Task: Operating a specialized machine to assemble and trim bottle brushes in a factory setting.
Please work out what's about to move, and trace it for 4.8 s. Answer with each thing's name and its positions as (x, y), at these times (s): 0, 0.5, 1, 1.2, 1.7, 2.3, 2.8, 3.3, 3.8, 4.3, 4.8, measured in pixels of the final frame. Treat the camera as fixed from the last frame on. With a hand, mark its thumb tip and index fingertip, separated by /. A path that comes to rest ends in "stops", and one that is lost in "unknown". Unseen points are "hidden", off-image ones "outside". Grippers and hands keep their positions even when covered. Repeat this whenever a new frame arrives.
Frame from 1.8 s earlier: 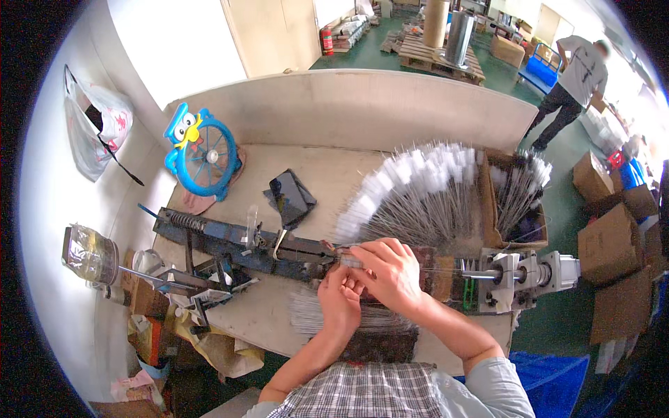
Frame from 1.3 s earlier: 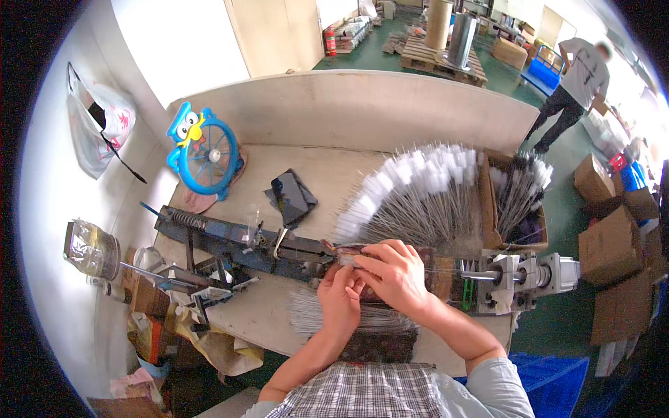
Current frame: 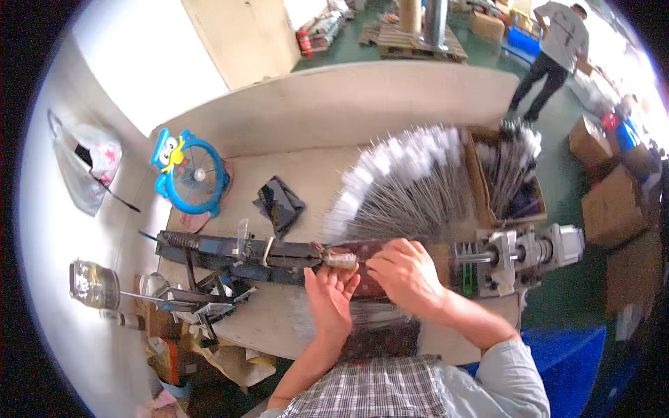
white lever handle: hidden (332, 289) (332, 289) (332, 289) (294, 288) (286, 290) (286, 290) (286, 290) (286, 290) (333, 291) (332, 290)
white-bristled wire brush: (347, 258) (347, 258) (347, 258) (347, 258) (347, 258) (364, 264) hidden hidden hidden hidden hidden
white-bristled wire brush: hidden hidden hidden hidden hidden hidden hidden (412, 231) (336, 262) (396, 262) (356, 260)
left hand: (307, 268)/(338, 257) (234, 316)/(243, 314) (219, 330)/(226, 325) (288, 311)/(296, 305) (276, 279)/(309, 287) (434, 260)/(437, 253) (389, 269)/(397, 255) (352, 308)/(355, 299) (343, 307)/(344, 299) (334, 286)/(329, 294) (341, 282)/(339, 280)
right hand: (376, 274)/(373, 264) (393, 298)/(395, 294) (414, 303)/(409, 298) (416, 303)/(409, 297) (408, 296)/(403, 290) (398, 302)/(392, 293) (425, 294)/(421, 286) (443, 248)/(441, 242) (358, 266)/(360, 259) (328, 263)/(329, 262) (368, 296)/(358, 283)

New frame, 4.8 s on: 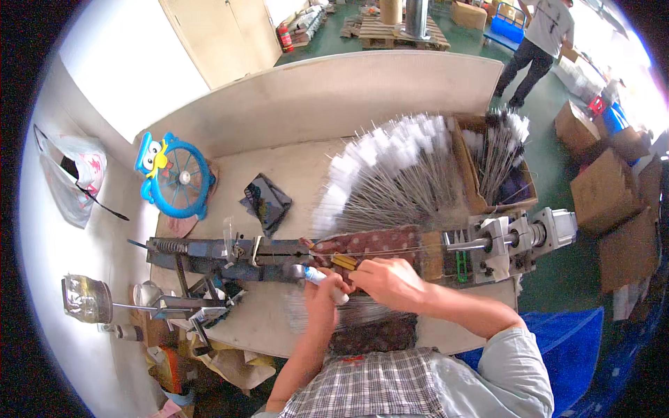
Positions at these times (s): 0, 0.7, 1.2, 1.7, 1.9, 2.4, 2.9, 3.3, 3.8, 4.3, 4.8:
small yellow brass tool: (345, 262) (348, 270) (360, 260) (378, 253) (364, 256) (339, 254) (333, 254) (329, 254) hidden hidden hidden
white-bristled wire brush: (366, 253) (366, 253) (366, 253) (366, 253) (366, 253) (326, 254) (328, 254) (327, 253) stops
left hand: (336, 276)/(333, 274) (229, 302)/(241, 302) (282, 300)/(286, 298) (361, 258)/(366, 257) (327, 261)/(332, 259) (325, 260)/(342, 261) (321, 259)/(329, 254) (329, 256)/(330, 252) (322, 262)/(329, 258) (331, 261)/(331, 256) (337, 259)/(333, 256)
right hand: (364, 289)/(353, 276) (357, 274)/(350, 267) (374, 262)/(366, 250) (389, 255)/(386, 244) (379, 258)/(374, 248) (340, 253)/(338, 245) (340, 260)/(336, 242) (354, 262)/(346, 250) (342, 266)/(333, 249) (347, 267)/(341, 252) (351, 266)/(345, 251)

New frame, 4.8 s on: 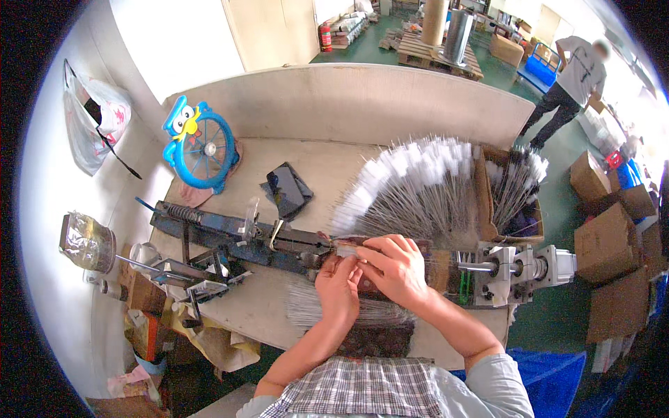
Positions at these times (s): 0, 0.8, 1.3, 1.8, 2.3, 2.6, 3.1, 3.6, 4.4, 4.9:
white lever handle: (335, 279) (335, 279) (335, 279) (335, 279) (343, 284) (313, 271) (299, 273) (299, 273) (298, 274) (342, 279)
white-bristled wire brush: (348, 251) (379, 254) (379, 254) (379, 254) (379, 254) (379, 254) (382, 262) (367, 241) hidden hidden
white-bristled wire brush: hidden hidden hidden hidden hidden hidden (431, 216) (408, 217) (404, 259) (368, 253)
left hand: (351, 257)/(348, 254) (313, 254)/(347, 250) (238, 294)/(248, 292) (195, 307)/(204, 310) (331, 275)/(336, 273) (291, 253)/(321, 266) (420, 284)/(419, 276) (427, 248)/(430, 237) (276, 269)/(311, 276) (338, 272)/(339, 270)
right hand: (365, 266)/(363, 251) (386, 270)/(385, 260) (395, 312)/(392, 306) (399, 305)/(397, 298) (426, 305)/(422, 299) (429, 310)/(428, 300) (481, 261)/(470, 239) (450, 249)/(450, 248) (336, 252)/(339, 252) (372, 275)/(365, 267)

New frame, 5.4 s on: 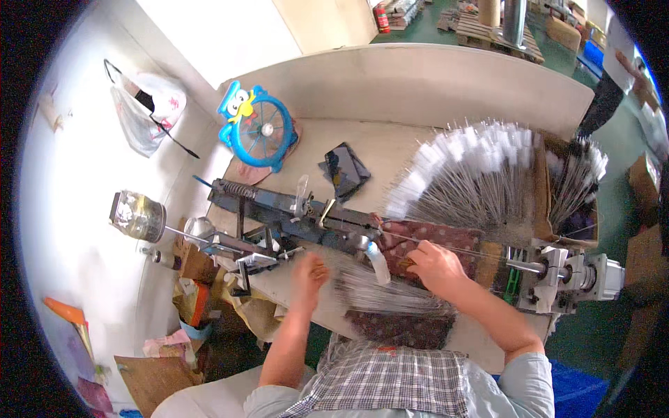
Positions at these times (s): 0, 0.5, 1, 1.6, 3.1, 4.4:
small yellow brass tool: (409, 261) (417, 260) (438, 244) (396, 228) (394, 233) (393, 233)
white-bristled wire brush: (423, 242) (423, 242) (423, 242) (397, 231) (393, 231) (391, 232)
left hand: (314, 256)/(320, 259) (287, 256)/(293, 258) (403, 254)/(409, 256) (391, 239)/(398, 243) (394, 239)/(397, 238) (394, 241)/(395, 238)
right hand: (417, 268)/(413, 260) (434, 266)/(417, 253) (448, 250)/(448, 237) (410, 232)/(414, 232) (413, 250)/(411, 235) (408, 250)/(405, 234)

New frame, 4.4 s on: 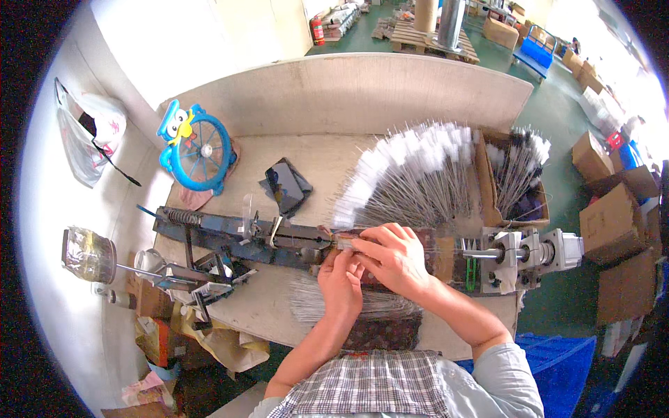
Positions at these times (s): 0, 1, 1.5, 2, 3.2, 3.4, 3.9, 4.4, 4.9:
white lever handle: (336, 272) (336, 272) (336, 272) (336, 272) (336, 272) (336, 272) (275, 266) (345, 275) (333, 270)
small yellow brass tool: (345, 243) (358, 254) (358, 254) (358, 254) (358, 254) (358, 254) (359, 256) stops
white-bristled wire brush: (345, 242) (372, 246) (372, 246) (372, 246) hidden hidden hidden hidden hidden
white-bristled wire brush: hidden hidden hidden hidden (423, 248) (376, 255) (404, 251) (371, 246) (371, 246)
black feeder lever: (205, 317) (205, 317) (185, 310) (202, 319) stops
left hand: (348, 251)/(348, 248) (328, 268)/(343, 258) (177, 311)/(189, 311) (308, 283)/(313, 276) (412, 233)/(416, 220) (394, 288)/(393, 272) (274, 261)/(298, 273) (343, 265)/(345, 267) (315, 272)/(305, 272)
right hand: (363, 258)/(359, 242) (396, 277)/(392, 268) (408, 294)/(404, 292) (419, 296)/(411, 289) (448, 247)/(448, 245) (407, 260)/(408, 254) (338, 246)/(339, 244) (362, 257)/(360, 252) (365, 268)/(360, 257)

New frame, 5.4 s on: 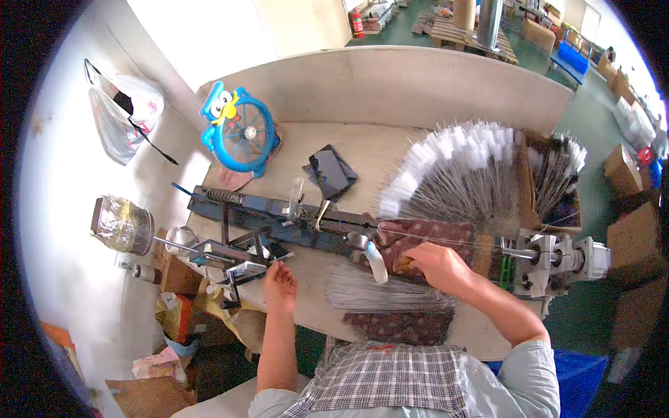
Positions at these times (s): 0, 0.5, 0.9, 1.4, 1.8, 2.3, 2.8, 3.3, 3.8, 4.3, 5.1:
small yellow brass tool: (405, 261) (426, 242) (423, 245) (400, 236) (394, 234) (388, 232) (388, 233) (388, 233) (387, 233) (394, 236) (388, 240)
white-bristled wire brush: (418, 236) (418, 236) (418, 236) (391, 231) (389, 233) (390, 231) (390, 231) (389, 231) (389, 231) (399, 232) (399, 232)
left hand: (273, 262)/(279, 264) (410, 245)/(417, 249) (396, 240)/(400, 242) (382, 237)/(397, 245) (369, 233)/(387, 232) (387, 238)/(388, 234) (383, 236)/(386, 237) (390, 238)/(389, 238) (389, 238)/(388, 235) (362, 235)/(386, 233) (349, 252)/(354, 245)
right hand: (416, 268)/(408, 255) (442, 244)/(441, 232) (442, 247)/(441, 236) (401, 235)/(403, 228) (390, 244)/(393, 223) (407, 247)/(405, 233) (399, 247)/(397, 229) (406, 247)/(403, 232) (405, 248)/(403, 234) (426, 249)/(427, 239) (413, 287)/(416, 279)

